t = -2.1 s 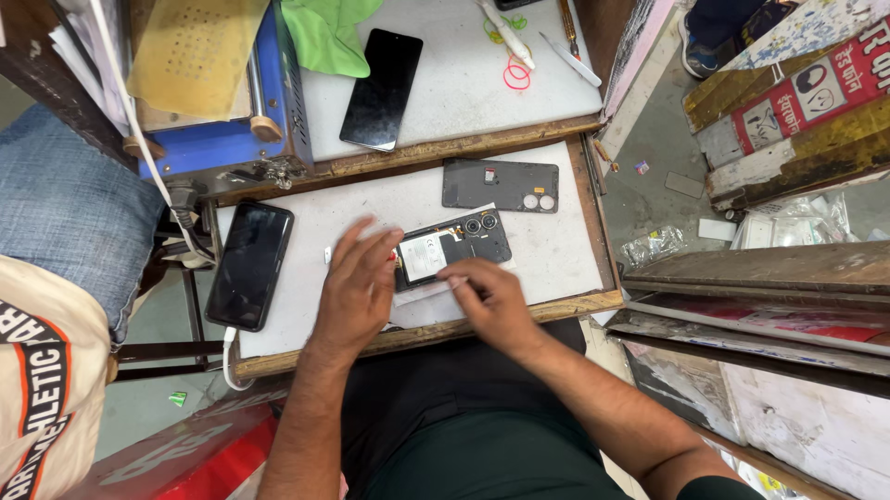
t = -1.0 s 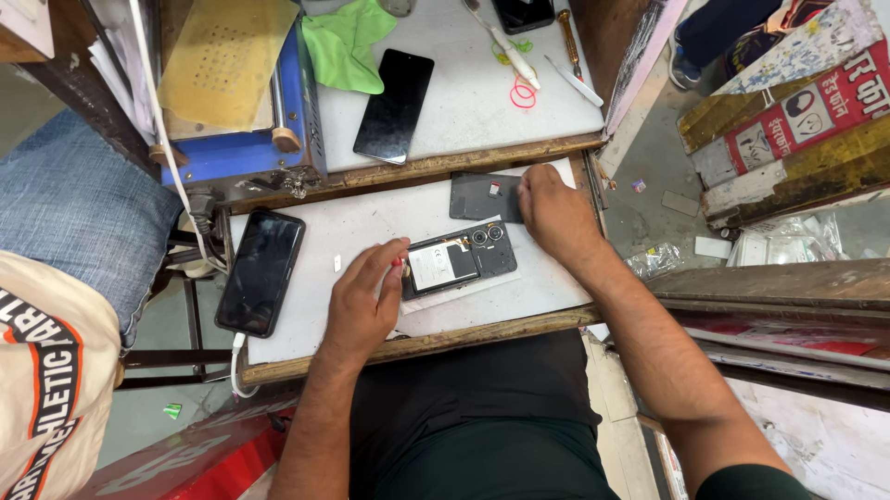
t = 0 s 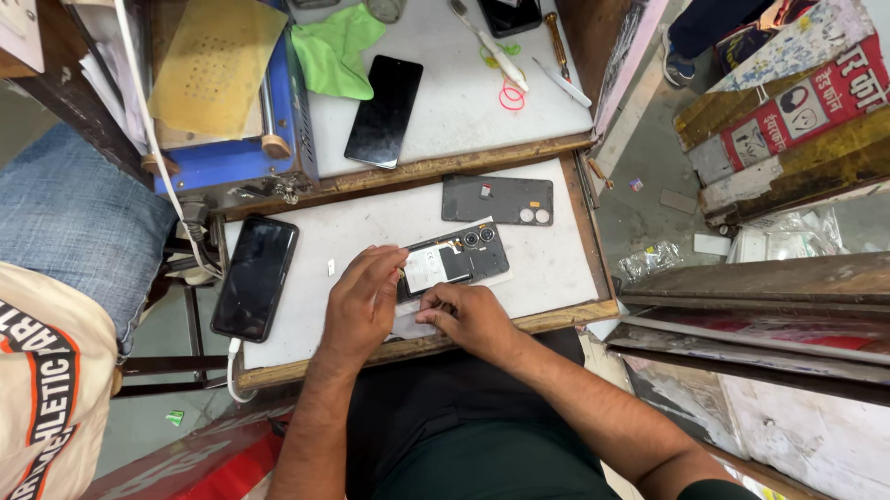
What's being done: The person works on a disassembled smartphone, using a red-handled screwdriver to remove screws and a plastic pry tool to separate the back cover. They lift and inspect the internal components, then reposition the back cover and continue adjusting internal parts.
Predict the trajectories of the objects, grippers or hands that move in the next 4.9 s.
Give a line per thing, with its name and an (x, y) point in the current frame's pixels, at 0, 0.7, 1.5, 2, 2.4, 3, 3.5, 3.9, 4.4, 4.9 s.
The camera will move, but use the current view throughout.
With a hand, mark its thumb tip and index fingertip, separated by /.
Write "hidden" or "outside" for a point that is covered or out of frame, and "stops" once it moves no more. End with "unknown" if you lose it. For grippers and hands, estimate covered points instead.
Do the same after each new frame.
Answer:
red-handled screwdriver: hidden (392, 311) (346, 273) (343, 277) (356, 281) (389, 280) (394, 280) (392, 283) (349, 281) (339, 289)
left hand: (398, 273)/(404, 249) (411, 310)/(368, 287) (372, 265)/(323, 248) (362, 271)/(314, 247) (377, 276)/(334, 252) (396, 292)/(389, 261) (404, 290)/(397, 257) (399, 284)/(403, 254) (358, 282)/(331, 256) (348, 291)/(320, 267)
right hand: (419, 319)/(425, 305) (425, 320)/(430, 310) (428, 305)/(426, 285) (429, 307)/(425, 297) (429, 306)/(425, 296) (476, 260)/(470, 251) (493, 202)/(501, 194) (500, 190)/(504, 190) (523, 193)/(524, 190) (542, 227)/(547, 222)

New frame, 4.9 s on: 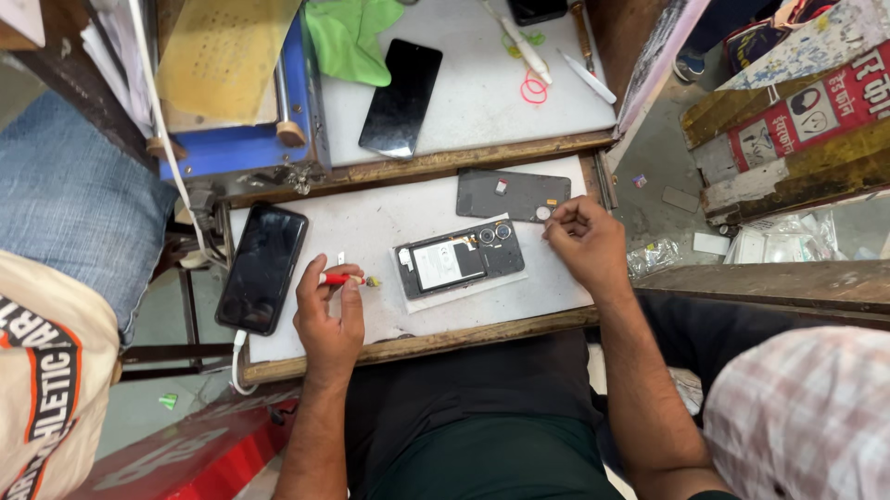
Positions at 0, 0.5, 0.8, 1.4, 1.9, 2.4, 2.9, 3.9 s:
red-handled screwdriver: (343, 279) (340, 283) (392, 304) (409, 303) (376, 299) stops
left hand: (352, 282)/(324, 256) (349, 287)/(313, 264) (401, 306)/(366, 281) (424, 304)/(394, 285) (391, 292)/(359, 278) (391, 296)/(362, 283) stops
right hand: (551, 223)/(556, 218) (470, 287)/(469, 267) (445, 306)/(449, 278) (441, 317)/(446, 281) (458, 295)/(450, 284) (457, 298)/(447, 288) stops

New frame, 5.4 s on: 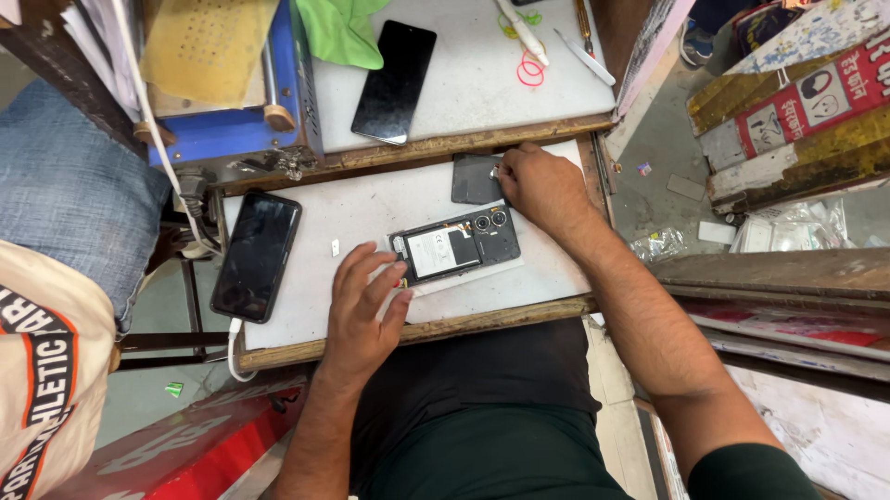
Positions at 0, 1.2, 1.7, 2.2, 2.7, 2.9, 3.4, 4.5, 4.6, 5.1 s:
red-handled screwdriver: (398, 283) (397, 284) (396, 283) (367, 245) (373, 238) (354, 237) (397, 289) (403, 296) (402, 298) (366, 288)
left hand: (406, 294)/(398, 267) (403, 300)/(397, 271) (403, 297)/(397, 271) (390, 257)/(376, 223) (393, 260)/(390, 241) (382, 241)/(377, 223) (415, 293)/(373, 257) (423, 295)/(379, 270) (425, 296)/(380, 271) (391, 283)/(342, 268)
right hand: (502, 176)/(510, 174) (466, 295)/(461, 284) (441, 296)/(440, 289) (446, 293)/(445, 286) (439, 297)/(438, 287) (440, 304)/(439, 286) (447, 302)/(451, 295) (447, 303)/(451, 296) (447, 303)/(451, 295) (454, 292)/(451, 273)

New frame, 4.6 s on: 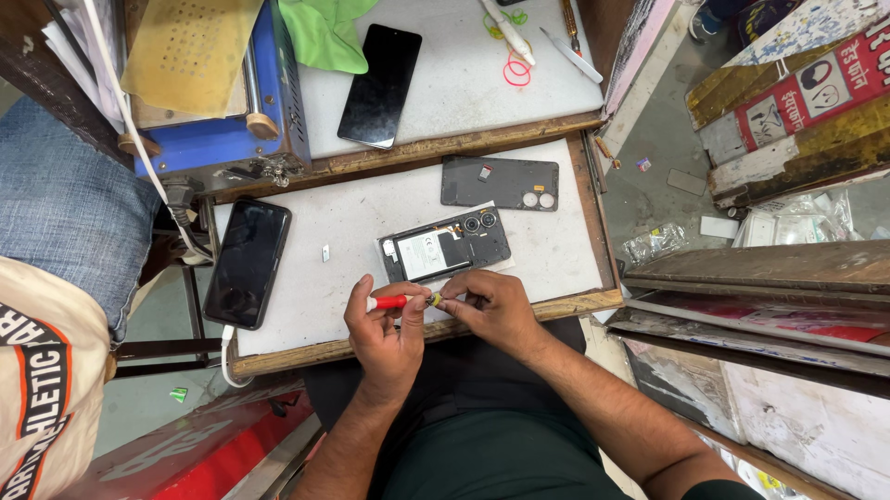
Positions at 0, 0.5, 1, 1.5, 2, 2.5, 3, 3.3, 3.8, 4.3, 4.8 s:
red-handled screwdriver: (396, 301) (360, 292) (365, 289) (363, 287) (381, 286) (400, 285) (400, 284) (400, 284) (400, 284) (404, 283) (327, 224)
left hand: (420, 299)/(373, 275) (386, 286)/(335, 273) (393, 281)/(343, 268) (389, 279)/(344, 267) (412, 294)/(411, 268) (395, 295)/(408, 272) (407, 293)/(416, 268) (406, 294)/(402, 270) (404, 294)/(400, 267) (408, 290)/(406, 266) (331, 242)/(324, 207)
right hand: (443, 305)/(446, 297) (449, 294)/(446, 275) (450, 295)/(446, 289) (448, 294)/(445, 290) (443, 295)/(439, 288) (442, 295)/(435, 284) (426, 309)/(419, 280) (427, 314)/(416, 281) (427, 317)/(420, 281) (424, 315)/(419, 278) (435, 311)/(424, 279)

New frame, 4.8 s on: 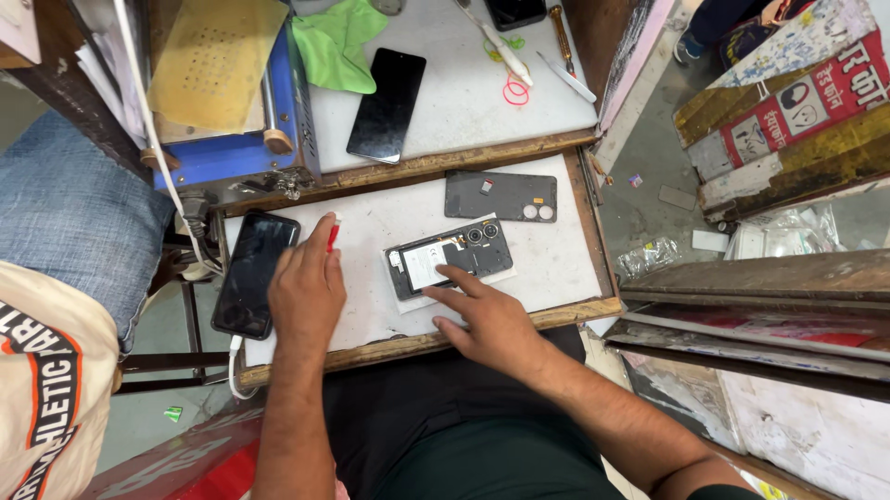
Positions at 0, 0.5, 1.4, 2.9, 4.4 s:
small SIM card tray: (485, 186) (485, 186) (485, 186) (492, 189) (510, 218)
left hand: (336, 255)/(329, 221) (418, 269)/(407, 232) (437, 270)/(439, 258) (392, 280)/(389, 270) (395, 278)/(392, 267)
right hand: (438, 322)/(428, 290) (497, 196)/(496, 174) (504, 281)/(493, 271) (495, 193)/(502, 189) (513, 227)/(519, 209)

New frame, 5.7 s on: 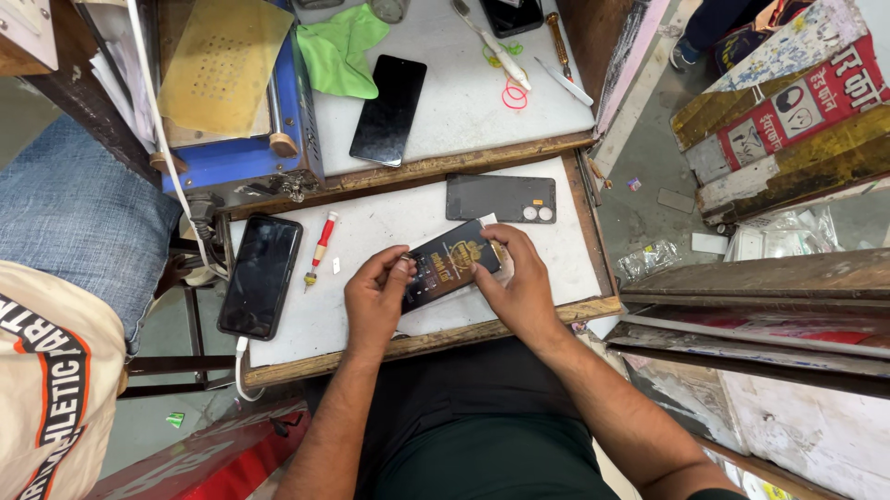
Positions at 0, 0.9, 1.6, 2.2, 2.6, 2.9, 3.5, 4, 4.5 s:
disassembled smartphone: (442, 265) (455, 246) (472, 238) (474, 235) (466, 239) (468, 239) (469, 237) (475, 238) (453, 243)
left hand: (405, 260)/(408, 245) (418, 259)/(415, 240) (464, 227)/(462, 215) (465, 218)/(463, 213) (452, 216)/(454, 201) (452, 217)/(452, 202) (464, 224)/(462, 208) (462, 236)/(468, 213) (428, 260)/(419, 239)
right hand: (471, 268)/(483, 230) (498, 219)/(494, 200) (487, 225)/(481, 210) (489, 221)/(484, 207) (488, 221)/(481, 207) (487, 223)/(478, 209) (484, 220)/(478, 206) (489, 219)/(483, 207) (487, 210)/(479, 189)

